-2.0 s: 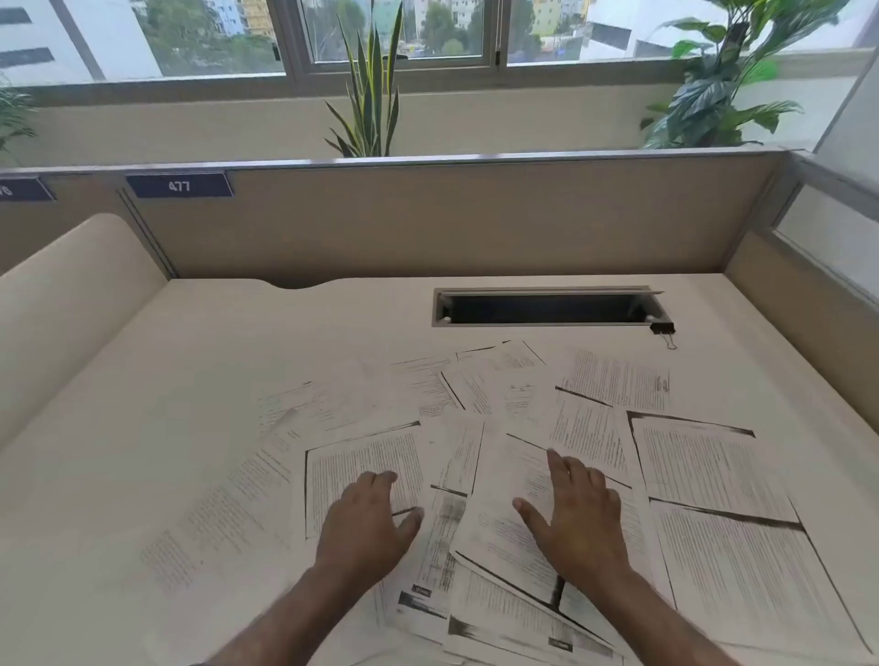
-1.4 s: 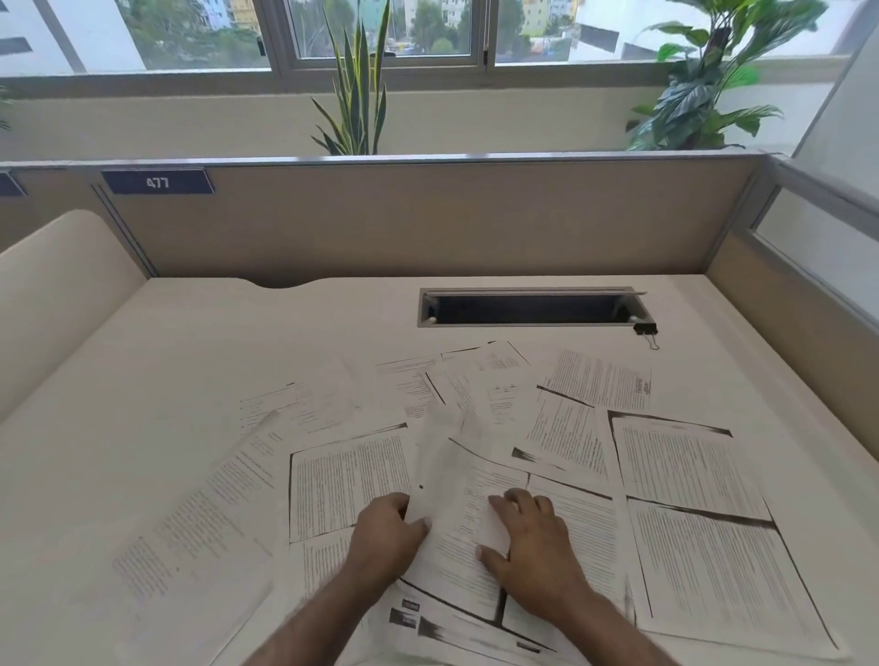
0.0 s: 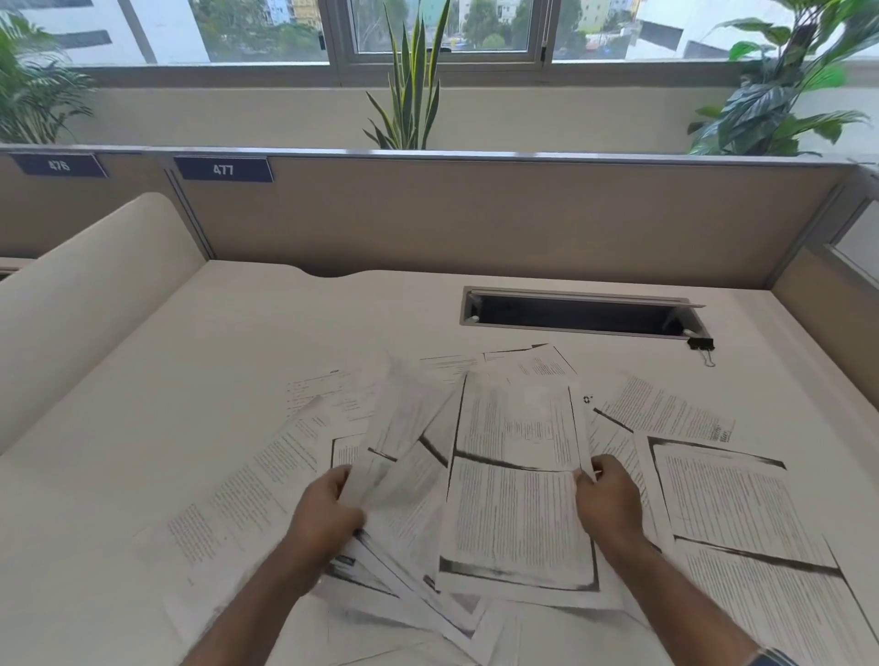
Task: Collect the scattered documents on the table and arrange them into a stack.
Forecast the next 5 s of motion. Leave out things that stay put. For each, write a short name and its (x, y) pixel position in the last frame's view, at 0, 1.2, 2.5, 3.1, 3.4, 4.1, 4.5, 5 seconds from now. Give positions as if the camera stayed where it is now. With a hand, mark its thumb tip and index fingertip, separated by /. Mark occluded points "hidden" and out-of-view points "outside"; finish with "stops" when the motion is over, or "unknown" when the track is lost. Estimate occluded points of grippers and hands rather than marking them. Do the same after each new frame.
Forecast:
stack of printed papers: (494, 488) (423, 425) (420, 529) (400, 515) (421, 474) (399, 411) (374, 394) (387, 351)
sheet with text paragraphs: (261, 488) (261, 488) (261, 488) (261, 488) (286, 469) (253, 436) hidden hidden
left hand: (358, 526)/(370, 479) (366, 428)/(365, 396) (363, 500)/(365, 469) (363, 462)/(365, 446) (293, 452)/(277, 411) (276, 385)/(287, 379) (310, 388)/(324, 377) (338, 378)/(342, 355)
right hand: (579, 469)/(580, 470) (486, 438)/(485, 403) (456, 511)/(471, 472) (440, 497)/(451, 476) (459, 467)/(468, 451) (441, 420)/(444, 395) (426, 392)/(447, 367) (438, 375)/(444, 343)

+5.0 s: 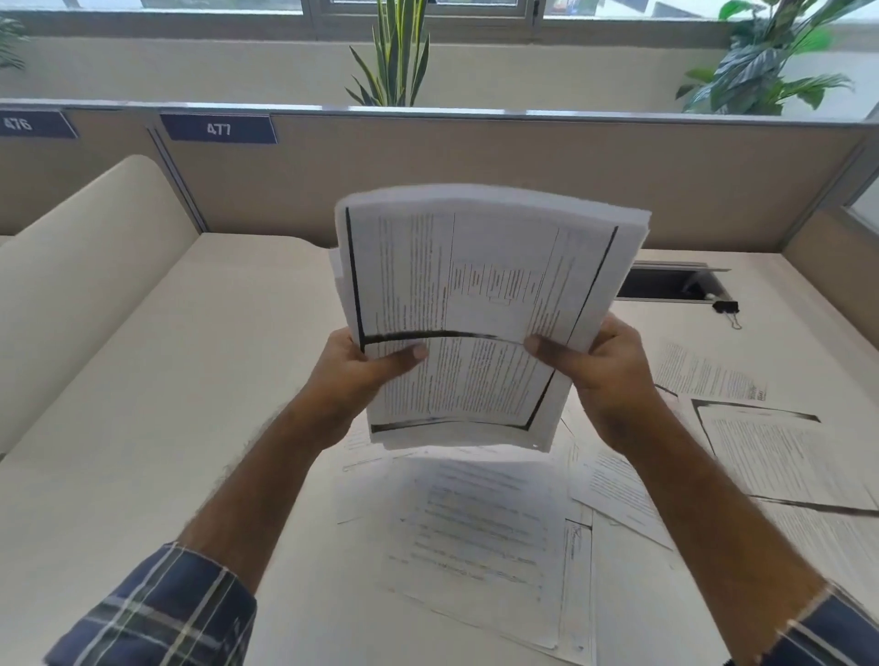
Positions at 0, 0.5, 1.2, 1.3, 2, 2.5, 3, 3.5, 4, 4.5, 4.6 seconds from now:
stack of printed papers: (474, 323) (472, 384) (487, 481) (488, 482) (452, 487) (439, 458) (393, 430) (383, 400) (430, 335) (482, 389) (480, 394)
left hand: (420, 354)/(420, 329) (429, 405)/(430, 391) (439, 470)/(431, 450) (438, 471)/(427, 452) (405, 481)/(393, 457) (387, 449)/(384, 426) (340, 430)/(331, 423) (340, 399)/(341, 367) (375, 346)/(390, 321) (435, 411)/(430, 379) (439, 415)/(434, 386)
right hand: (532, 346)/(538, 312) (518, 420)/(516, 400) (539, 494)/(558, 479) (537, 493)/(565, 474) (493, 503)/(523, 477) (488, 454)/(486, 429) (451, 422)/(446, 400) (437, 417)/(433, 399) (473, 366)/(471, 335) (530, 422)/(531, 389) (531, 428)/(528, 399)

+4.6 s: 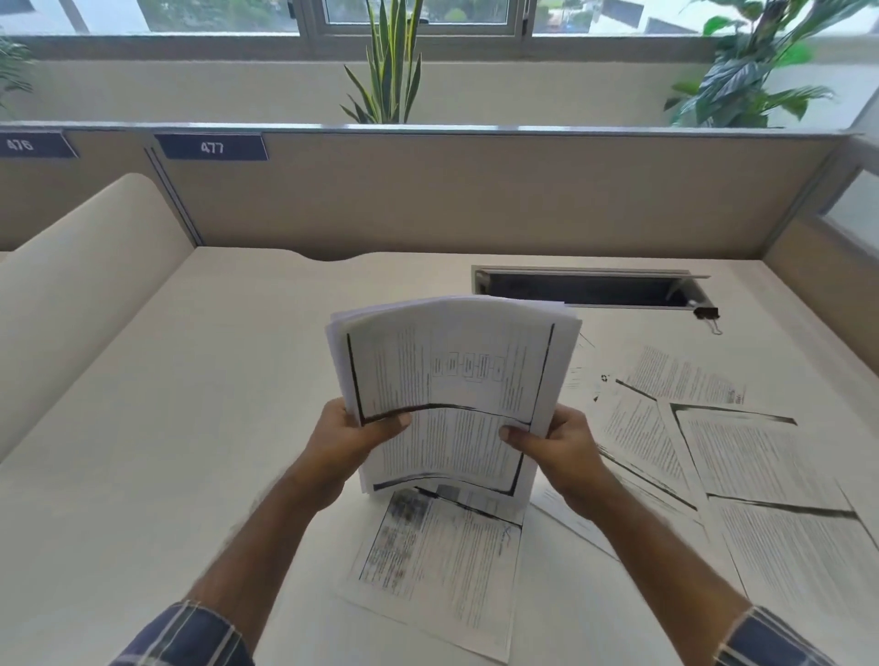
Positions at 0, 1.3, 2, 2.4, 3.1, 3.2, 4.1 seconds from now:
stack of printed papers: (453, 398) (543, 426) (503, 358) (528, 387) (581, 414) (575, 407) (548, 399)
photocopy with dark picture: (442, 549) (406, 498) (393, 363) hidden hidden hidden hidden
photocopy with thin dark lines: hidden hidden hidden hidden (465, 375) (451, 388) (429, 432)
left hand: (411, 419)/(409, 391) (350, 471)/(353, 460) (393, 378)/(396, 362) (461, 378)/(466, 368) (463, 447)/(452, 425) (460, 459)/(451, 441) (410, 441)/(419, 426)
right hand: (503, 431)/(500, 402) (585, 426)/(582, 399) (557, 367)/(549, 350) (581, 393)/(575, 369) (626, 412)/(621, 391) (624, 406)/(620, 384) (598, 405)/(591, 382)

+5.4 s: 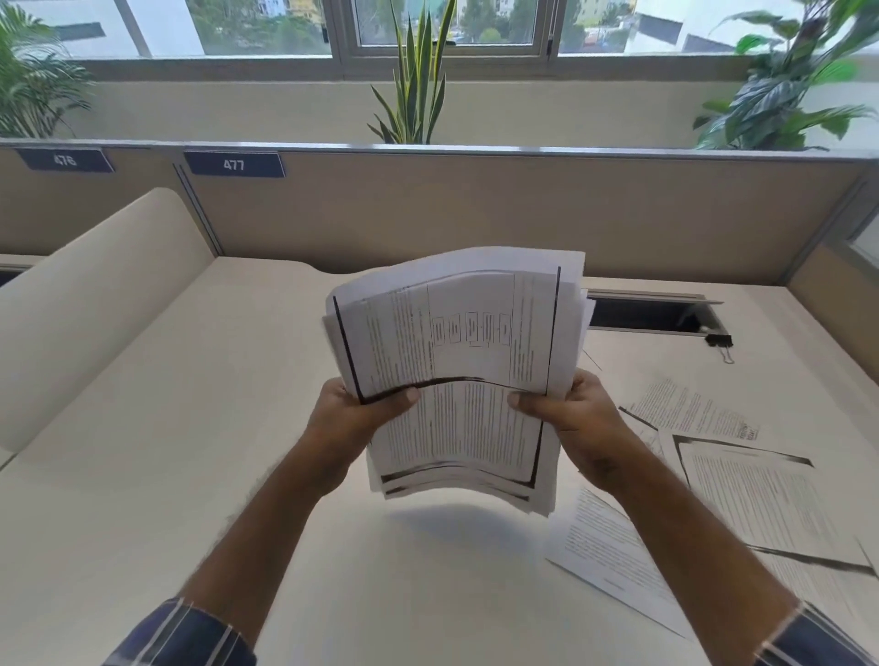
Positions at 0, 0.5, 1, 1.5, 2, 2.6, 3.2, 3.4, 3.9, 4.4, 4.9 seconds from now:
stack of printed papers: (460, 378) (476, 428) (466, 422) (462, 443) (470, 443) (467, 438) (463, 446) (465, 454) (464, 458) (473, 469) (458, 433)
black-bordered two-page photocopy: (790, 555) (790, 555) (790, 555) (775, 538) (753, 501) (682, 460) (673, 453) (674, 453) (586, 430) (519, 453) (482, 436)
photocopy with dark corner: hidden (646, 465) (646, 465) (646, 465) (634, 475) (602, 478) hidden hidden hidden hidden hidden
left hand: (414, 400)/(410, 371) (438, 453)/(439, 428) (423, 432)/(432, 436) (423, 447)/(426, 444) (430, 445)/(434, 443) (429, 437)/(432, 435) (428, 445)/(432, 442) (429, 452)/(432, 450) (432, 454)/(432, 440) (462, 455)/(457, 441) (443, 442)/(452, 414)
right hand: (512, 400)/(509, 373) (513, 453)/(511, 425) (532, 456)/(528, 441) (665, 502)/(685, 493) (673, 493)/(666, 474) (600, 434)/(612, 426) (587, 460)/(603, 442) (603, 455)/(609, 439) (543, 431)/(544, 428) (469, 469)/(450, 445) (536, 430)/(521, 426)

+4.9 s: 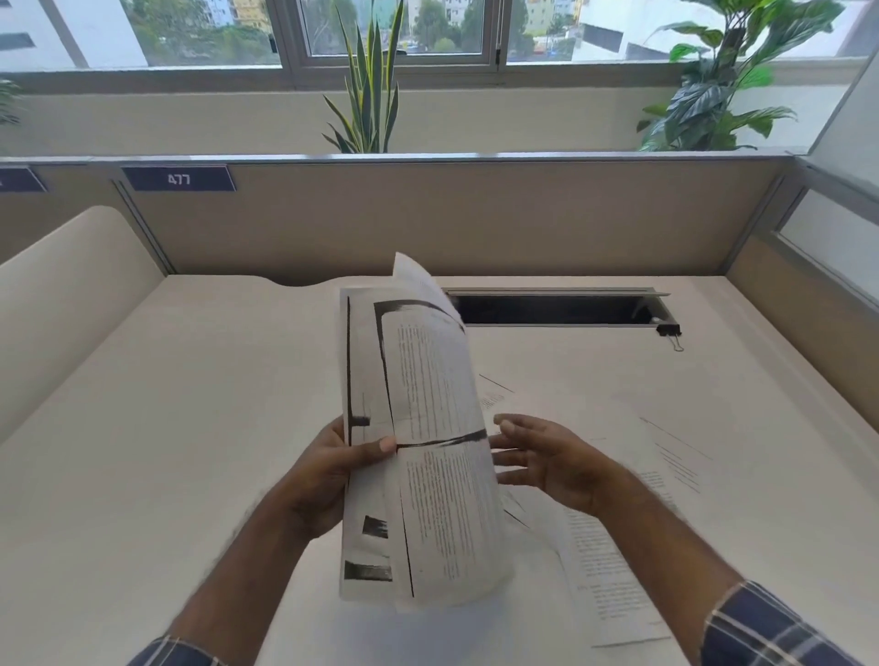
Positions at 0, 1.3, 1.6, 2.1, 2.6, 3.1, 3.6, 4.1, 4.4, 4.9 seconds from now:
stack of printed papers: (419, 439) (425, 427) (422, 485) (431, 480) (413, 433) (523, 409) (627, 395) (628, 419) (617, 416) (599, 428)
black-bordered two-page photocopy: (439, 441) (451, 447) (442, 486) (451, 474) (447, 417) (574, 391) (653, 387) (661, 409) (644, 405) (609, 417)
letter sheet with logo: (611, 556) (611, 556) (644, 532) (618, 530) (588, 529) (623, 568) (623, 568) (550, 521) (535, 522) (496, 535)
left hand: (403, 450)/(413, 420) (370, 415)/(371, 396) (369, 454)/(372, 441) (381, 438)/(381, 432) (371, 391)/(373, 383) (459, 366)/(464, 356) (499, 467)/(469, 437) (486, 499)/(467, 428) (503, 494)/(464, 429) (482, 470)/(458, 441)
right hand: (496, 429)/(484, 427) (585, 429)/(598, 420) (588, 484)/(626, 455) (589, 480)/(650, 463) (572, 467)/(631, 464) (615, 379)/(578, 362) (690, 392)/(684, 369) (688, 407)/(678, 384) (679, 408)/(669, 386) (665, 421)/(657, 398)

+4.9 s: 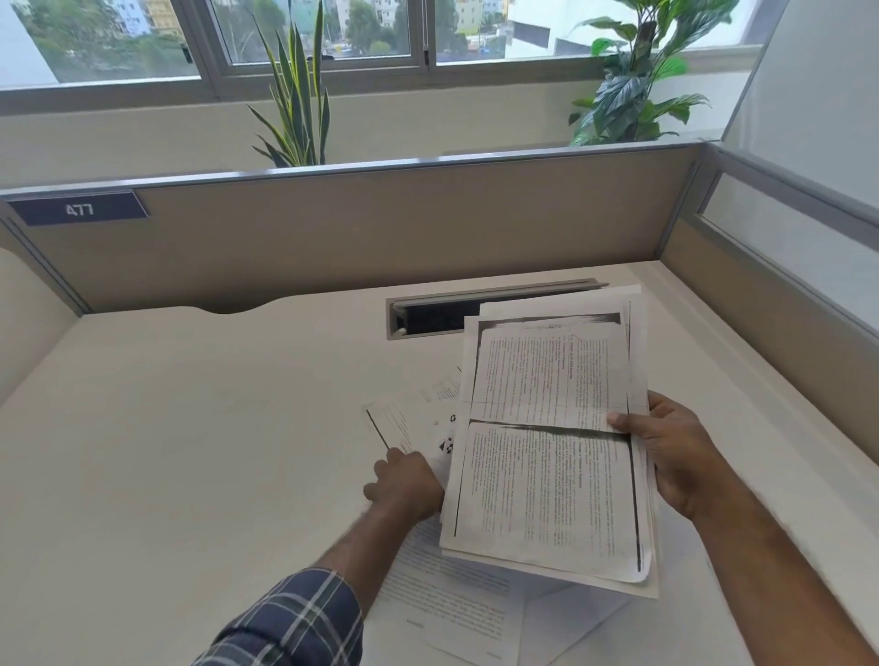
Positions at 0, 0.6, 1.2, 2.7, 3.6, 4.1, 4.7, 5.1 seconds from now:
stack of printed papers: (549, 433) (542, 454) (590, 436) (489, 357) (490, 419) (481, 433) (562, 385) (579, 385)
black-bordered two-page photocopy: (549, 430) (542, 451) (589, 431) (492, 389) (488, 441) (482, 440) (559, 385) (577, 385)
letter sheet with logo: (446, 570) (396, 582) (493, 560) hidden hidden hidden hidden hidden
photocopy with three columns: hidden hidden hidden (562, 564) (562, 564) (562, 564) (522, 534) (422, 458)
left hand: (441, 488)/(416, 460) (442, 481)/(437, 445) (427, 465)/(420, 444) (417, 396)/(411, 365) (444, 419)/(436, 381) (440, 438)/(436, 421) (509, 552)/(458, 468) (468, 515)/(424, 471)
right hand: (610, 418)/(601, 395) (609, 441)/(601, 416) (657, 417)/(643, 394) (556, 369)/(552, 343) (538, 415)/(535, 376) (534, 427)/(528, 413) (612, 387)/(606, 369) (630, 385)/(625, 368)

